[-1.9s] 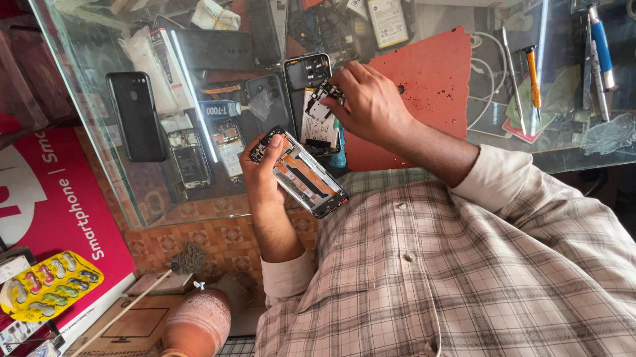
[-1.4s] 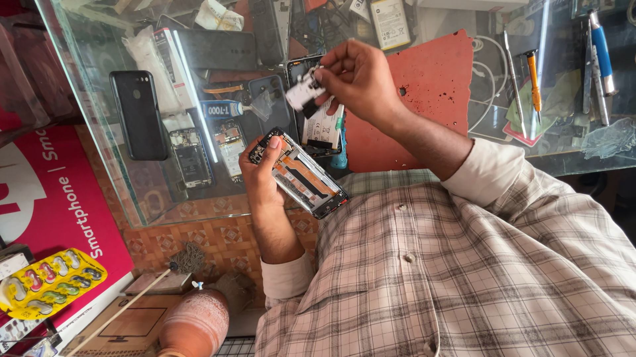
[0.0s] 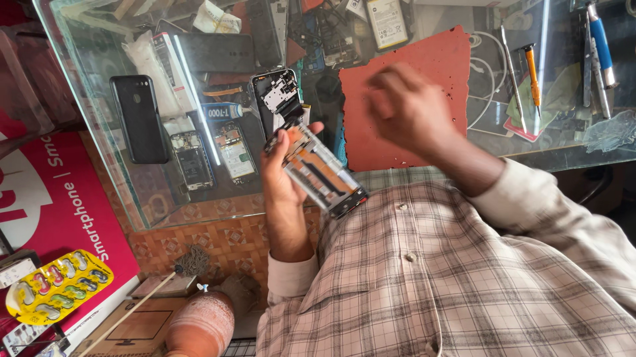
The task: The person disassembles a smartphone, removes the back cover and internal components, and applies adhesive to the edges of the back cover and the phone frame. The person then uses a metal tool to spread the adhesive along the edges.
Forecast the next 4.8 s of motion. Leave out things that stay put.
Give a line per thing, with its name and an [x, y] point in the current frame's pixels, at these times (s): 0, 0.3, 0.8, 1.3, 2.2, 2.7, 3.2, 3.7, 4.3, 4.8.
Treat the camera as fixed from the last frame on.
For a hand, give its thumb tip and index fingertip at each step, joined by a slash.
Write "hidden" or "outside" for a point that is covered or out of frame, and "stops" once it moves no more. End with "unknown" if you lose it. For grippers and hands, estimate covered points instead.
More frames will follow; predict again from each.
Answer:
smartphone display and frame assembly: [318, 173] [366, 139] [389, 114] [389, 115] [382, 106] [387, 115] [390, 113] [387, 114] [384, 116] [393, 107]
long thin metal pry tool: [513, 77] [504, 57] [562, 72] stops
orange screwdriver: [533, 77] [528, 60] [571, 75] stops
left hand: [280, 136]/[298, 129] [326, 100]/[361, 87] [336, 71]/[398, 58] [350, 73]/[400, 60] [349, 85]/[389, 65] [351, 90]/[391, 70] [359, 85]/[398, 68] [352, 83]/[391, 64] [352, 85]/[391, 67] [398, 120]/[375, 66]
right hand: [373, 101]/[374, 88] [504, 88]/[506, 90] [447, 121]/[454, 117] [405, 106]/[418, 98] [388, 130]/[396, 132] [402, 149]/[411, 139] [403, 132]/[410, 139] [404, 141]/[411, 142] [408, 144]/[407, 145] [412, 135]/[428, 145]

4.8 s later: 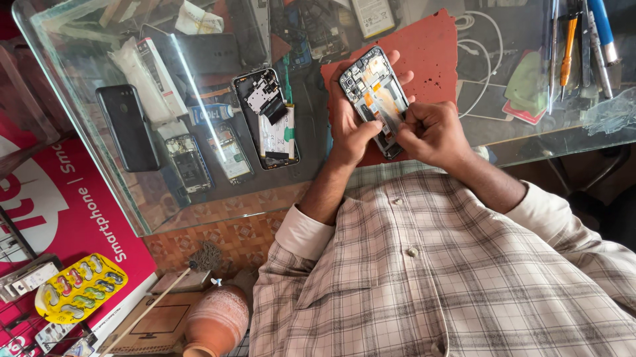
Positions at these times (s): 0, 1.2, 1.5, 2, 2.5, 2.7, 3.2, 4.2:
smartphone display and frame assembly: [378, 100] [387, 106] [387, 110] [383, 107] [372, 106] [362, 107] [350, 107] [356, 106]
left hand: [384, 113]/[356, 59] [336, 91]/[375, 53] [343, 95]/[377, 55] [340, 86]/[374, 52] [323, 86]/[358, 49] [304, 86]/[338, 46] [289, 84]/[319, 44] [299, 87]/[323, 50]
right hand: [403, 126]/[420, 136] [384, 102]/[407, 83] [387, 100]/[402, 75] [389, 110]/[381, 101] [407, 122]/[403, 115] [408, 129]/[405, 130] [428, 130]/[431, 133] [385, 158]/[385, 133]

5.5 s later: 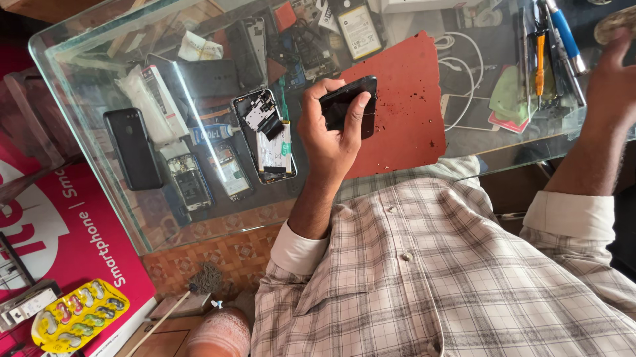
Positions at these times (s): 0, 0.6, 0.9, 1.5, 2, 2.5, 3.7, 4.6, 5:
smartphone display and frame assembly: [350, 107] [353, 103] [356, 101] [358, 102] [352, 102] [359, 103] [363, 106] [354, 105] [348, 109]
stained squeeze bottle with nozzle: [616, 27] [508, 106] [478, 127] [467, 126] [551, 91] [491, 119] [483, 119] [489, 108] [456, 111]
left hand: [364, 97]/[339, 86] [360, 102]/[347, 85] [360, 105]/[351, 87] [362, 107]/[353, 89] [358, 105]/[347, 89] [363, 107]/[354, 90] [368, 109]/[358, 93] [361, 107]/[350, 91] [353, 105]/[343, 89]
right hand: [625, 35]/[631, 45] [486, 117]/[526, 73] [445, 137]/[495, 99] [437, 132]/[483, 101] [489, 123]/[551, 65] [471, 113]/[511, 87] [470, 105]/[513, 88] [473, 97]/[519, 78] [444, 100]/[472, 83]

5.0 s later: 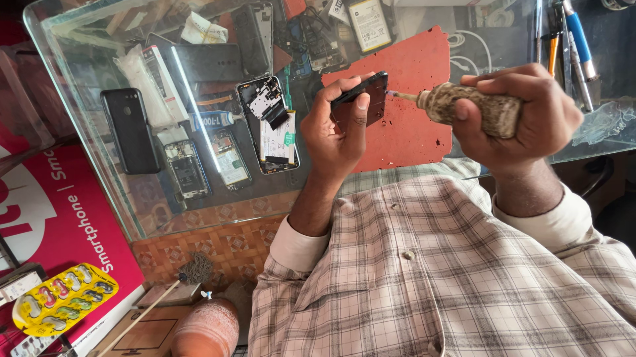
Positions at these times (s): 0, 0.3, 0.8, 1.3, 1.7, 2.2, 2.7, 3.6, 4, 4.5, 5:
smartphone display and frame assembly: [360, 102] [359, 99] [357, 98] [332, 85] [349, 91] [349, 92] [348, 92] [367, 100] [374, 95] stops
stained squeeze bottle with nozzle: [472, 109] [455, 111] [440, 117] [494, 85] [480, 79] [463, 71] [455, 81] [499, 98] [505, 102] [495, 113] [483, 115]
left hand: [365, 98]/[356, 82] [362, 96]/[353, 80] [360, 92]/[350, 77] [303, 88]/[287, 65] [326, 121]/[313, 111] [327, 123]/[315, 112] [326, 123]/[313, 112] [360, 118]/[348, 110] [363, 118]/[351, 110] stops
right hand: [462, 96]/[491, 81] [443, 99]/[473, 88] [424, 106]/[448, 98] [487, 90]/[503, 66] [449, 87]/[497, 61] [438, 82]/[476, 52] [432, 91]/[467, 68] [472, 107]/[518, 80] [473, 113]/[527, 83] [457, 130]/[513, 95] [447, 130]/[499, 96]

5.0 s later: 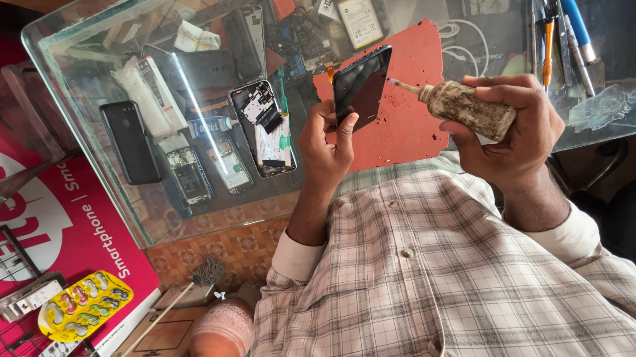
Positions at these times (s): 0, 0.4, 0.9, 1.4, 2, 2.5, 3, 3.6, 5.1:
smartphone display and frame assembly: [362, 89] [357, 86] [348, 82] [339, 80] [319, 76] [315, 75] [315, 77] [315, 77] [362, 107]
stained squeeze bottle with nozzle: [469, 109] [454, 114] [447, 118] [439, 123] [435, 135] [416, 155] [440, 134] [441, 132] outside
left hand: [355, 115]/[343, 106] [352, 115]/[340, 105] [349, 111]/[335, 102] [342, 109]/[329, 98] [330, 108]/[313, 95] [326, 104]/[308, 93] [325, 104]/[309, 93] [324, 104]/[309, 93] [345, 125]/[332, 77]
right hand: [434, 126]/[484, 89] [425, 128]/[466, 93] [421, 130]/[457, 102] [416, 133]/[447, 107] [414, 149]/[444, 118] [397, 171]/[424, 139] [416, 145]/[450, 114] [418, 144]/[450, 115] outside

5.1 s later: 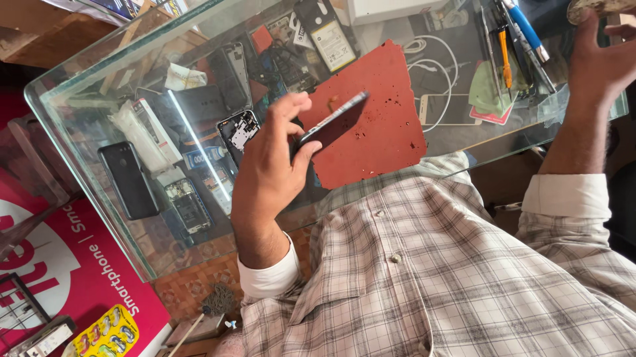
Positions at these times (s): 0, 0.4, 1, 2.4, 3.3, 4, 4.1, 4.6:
smartphone display and frame assembly: [331, 123] [333, 133] [329, 130] [343, 129] [342, 129] stops
long thin metal pry tool: [491, 58] [491, 58] [489, 48] [447, 142] [438, 156] [420, 174] [413, 178] [411, 185]
left hand: [318, 141]/[299, 99] [355, 124]/[326, 98] [360, 123]/[314, 114] [369, 129]/[327, 118] [368, 129]/[324, 120] stops
right hand: [594, 23]/[630, 13] [539, 62]/[540, 51] [493, 65]/[503, 59] [392, 128]/[405, 125] [391, 124]/[399, 131] [374, 129]/[388, 141] [370, 129]/[385, 143] [368, 130]/[379, 144]

